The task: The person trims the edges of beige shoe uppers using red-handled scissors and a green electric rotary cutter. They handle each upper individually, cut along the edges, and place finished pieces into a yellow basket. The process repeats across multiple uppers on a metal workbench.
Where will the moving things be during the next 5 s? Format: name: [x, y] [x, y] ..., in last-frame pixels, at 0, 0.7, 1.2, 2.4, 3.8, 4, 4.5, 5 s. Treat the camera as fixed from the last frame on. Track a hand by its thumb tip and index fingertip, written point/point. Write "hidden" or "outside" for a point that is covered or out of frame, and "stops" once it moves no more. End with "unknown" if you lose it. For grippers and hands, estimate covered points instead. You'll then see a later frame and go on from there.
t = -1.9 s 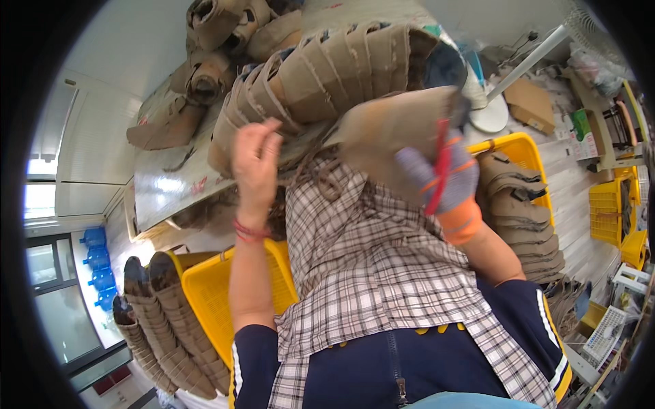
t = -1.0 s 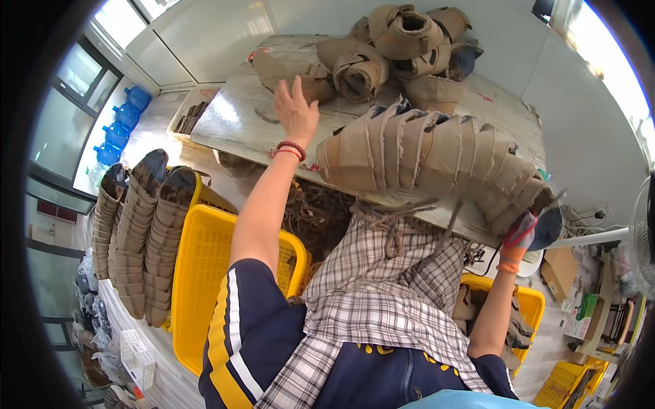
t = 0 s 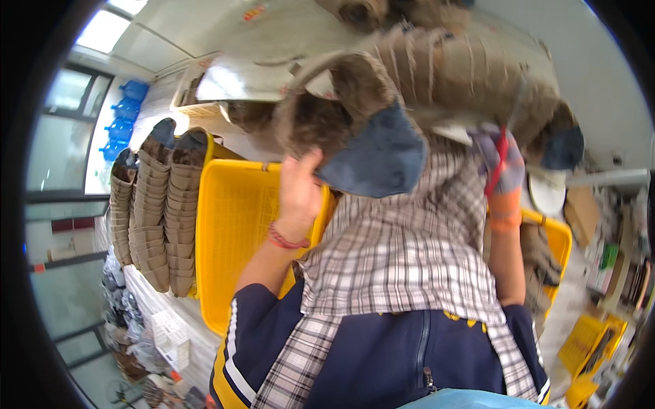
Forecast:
red-handled scissors: [505, 138] [444, 162] [434, 161] [421, 172] [399, 204] [398, 205] [400, 205] [417, 203]
beige fur-lined shoe upper: [348, 125] [393, 172] [388, 183] [381, 189] [364, 199] stops
left hand: [320, 152]/[315, 137] [340, 159]/[350, 153] [352, 158]/[361, 152] [342, 158]/[355, 152] [341, 207]/[343, 197] [342, 209]/[345, 198] [341, 205]/[344, 196] [341, 212]/[344, 199]
right hand: [481, 140]/[484, 129] [433, 179]/[445, 162] [442, 177]/[451, 162] [435, 181]/[442, 163] [419, 205]/[419, 201] [417, 208]/[419, 203] [417, 204]/[421, 199] [420, 216]/[434, 195]

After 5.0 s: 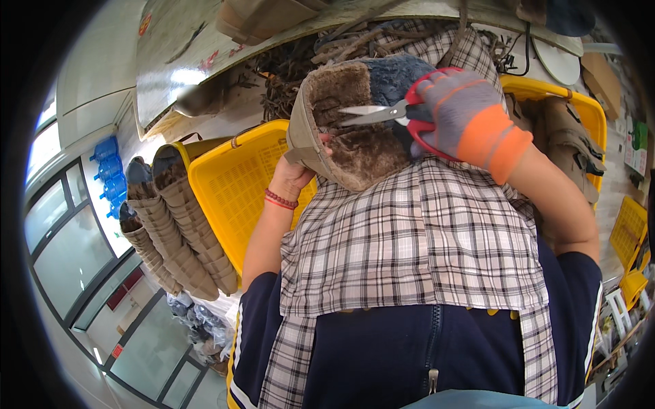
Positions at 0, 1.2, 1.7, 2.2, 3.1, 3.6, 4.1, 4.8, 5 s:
red-handled scissors: [401, 112] [554, 7] [551, 2] [552, 4] outside [552, 7] [589, 62] [491, 74] [415, 100]
nested stack of beige shoe uppers: [271, 16] outside outside outside outside outside [271, 22] stops
beige fur-lined shoe upper: [353, 123] outside outside outside outside outside [561, 18] stops
beige fur-lined shoe upper: hidden outside outside outside outside outside outside [298, 87] [345, 108]
left hand: [322, 153]/[322, 136] outside outside outside unknown
right hand: [411, 128]/[420, 94] outside outside outside outside outside [589, 53]/[575, 37] [478, 95]/[483, 67] [432, 115]/[437, 94]

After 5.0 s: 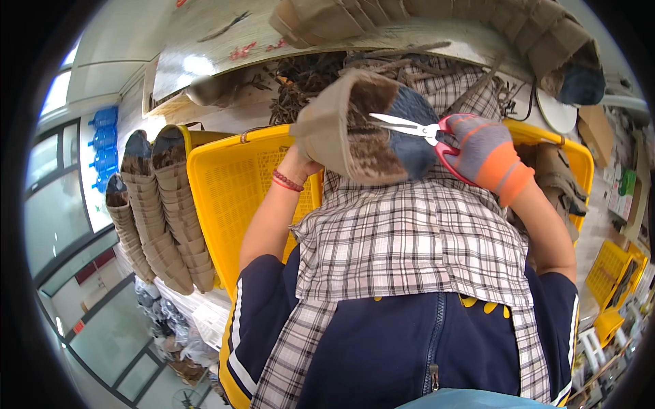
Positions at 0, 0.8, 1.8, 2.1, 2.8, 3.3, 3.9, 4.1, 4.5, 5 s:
red-handled scissors: [430, 132] [382, 144] [379, 141] [392, 136] [429, 112] [613, 145] [583, 86] [598, 110] [595, 146] [465, 138]
nested stack of beige shoe uppers: [440, 10] [440, 10] [440, 10] [440, 10] [440, 10] [440, 10] outside stops
beige fur-lined shoe upper: [360, 128] [351, 143] [354, 141] [355, 141] [368, 121] [589, 125] [582, 75] [593, 82] [587, 80] [587, 80]
beige fur-lined shoe upper: hidden hidden hidden hidden hidden hidden hidden outside outside [399, 147]
left hand: [328, 123]/[335, 113] [317, 155]/[318, 146] [318, 153]/[320, 144] [320, 153]/[321, 145] [336, 109]/[339, 90] outside outside outside [206, 5]/[183, 9] [339, 170]/[339, 141]
right hand: [443, 147]/[450, 129] [405, 147]/[409, 138] [398, 147]/[404, 135] [413, 139]/[418, 129] [421, 130]/[430, 114] [590, 115]/[601, 116] [575, 69]/[569, 65] [597, 102]/[584, 90] [601, 143]/[588, 121] [475, 159]/[478, 140]

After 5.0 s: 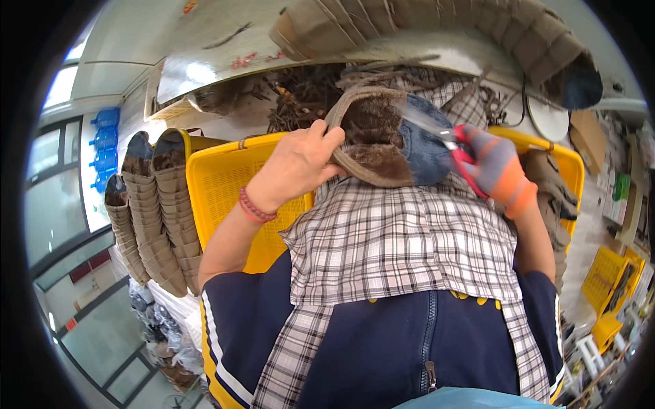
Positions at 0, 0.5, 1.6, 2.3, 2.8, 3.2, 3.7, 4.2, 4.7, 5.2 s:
red-handled scissors: [450, 138] [426, 145] [406, 152] [414, 147] [411, 113] [601, 152] [562, 76] [580, 110] [326, 85] [252, 36]
nested stack of beige shoe uppers: [435, 12] [435, 12] [435, 12] [435, 12] [435, 12] [435, 12] [458, 4] [456, 0] outside outside
beige fur-lined shoe upper: [387, 137] [378, 141] [374, 145] [377, 144] [397, 123] [573, 113] [570, 90] stops
left hand: [335, 164]/[336, 136] [319, 133]/[325, 126] [340, 164]/[341, 149] [341, 163]/[342, 147] [348, 117]/[358, 105] outside outside outside [316, 71]/[330, 58] [249, 35]/[243, 33]
right hand: [460, 157]/[462, 140] [441, 160]/[446, 141] [429, 161]/[428, 141] [433, 155]/[437, 140] [404, 141]/[415, 122] [571, 127]/[584, 127] [546, 70]/[549, 61] [575, 103]/[572, 105] [367, 109]/[368, 77] [537, 117]/[537, 110]

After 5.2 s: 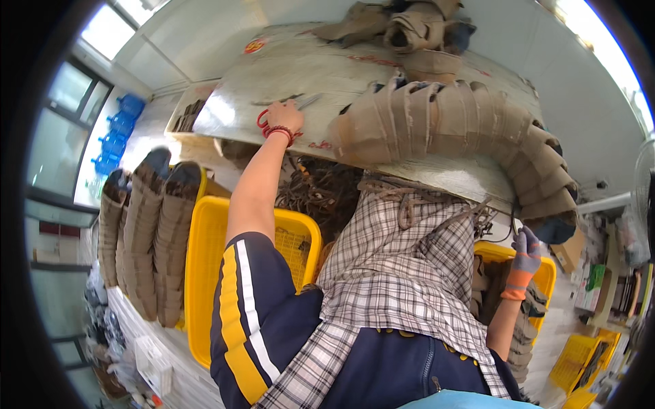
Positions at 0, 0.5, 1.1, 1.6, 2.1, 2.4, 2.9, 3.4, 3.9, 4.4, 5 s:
red-handled scissors: [287, 110] [267, 86] stops
nested stack of beige shoe uppers: [455, 120] [490, 118] [470, 110] [396, 104] [380, 87] [373, 88] [372, 89] [371, 100] [387, 99] [385, 106] [384, 110]
left hand: [286, 110]/[281, 105] [304, 139]/[318, 136] [322, 120]/[341, 105] [232, 152]/[249, 134] [225, 148]/[243, 129] [247, 140]/[270, 113] [237, 157]/[261, 125] [233, 165]/[240, 156] [218, 150]/[209, 156] [385, 71]/[369, 59] [382, 75]/[376, 79]
right hand: [521, 232]/[523, 225] [556, 191]/[558, 176] [550, 150]/[548, 137] [502, 146]/[499, 131] [505, 107]/[491, 101] [486, 121]/[478, 111] [489, 126]/[477, 119] [485, 138]/[476, 128] [508, 127]/[511, 131] [394, 66]/[418, 62] [388, 71]/[388, 65]

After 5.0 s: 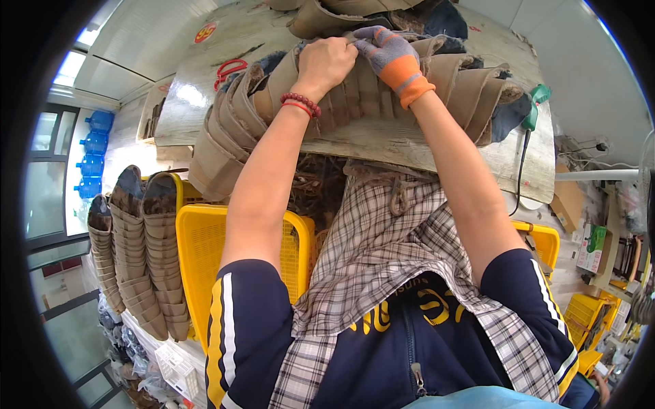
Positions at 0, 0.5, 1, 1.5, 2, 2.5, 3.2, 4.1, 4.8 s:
nested stack of beige shoe uppers: [358, 84] [373, 73] [352, 87] [324, 82] [318, 77] [243, 146] [223, 298] [257, 277] [248, 268]
left hand: [351, 46]/[346, 51] [349, 47]/[351, 31] [358, 54]/[356, 37] [200, 174]/[204, 159] [213, 145]/[228, 131] [191, 251]/[197, 224] [251, 389]/[252, 377] [276, 234]/[276, 229] [265, 238]/[263, 242]
right hand: [357, 41]/[357, 35] [488, 101]/[501, 105] [434, 73]/[434, 78] [452, 76]/[453, 73] [446, 88]/[444, 72] [426, 75]/[412, 50] [221, 275]/[216, 256] [299, 206]/[284, 194] [298, 216]/[282, 200]

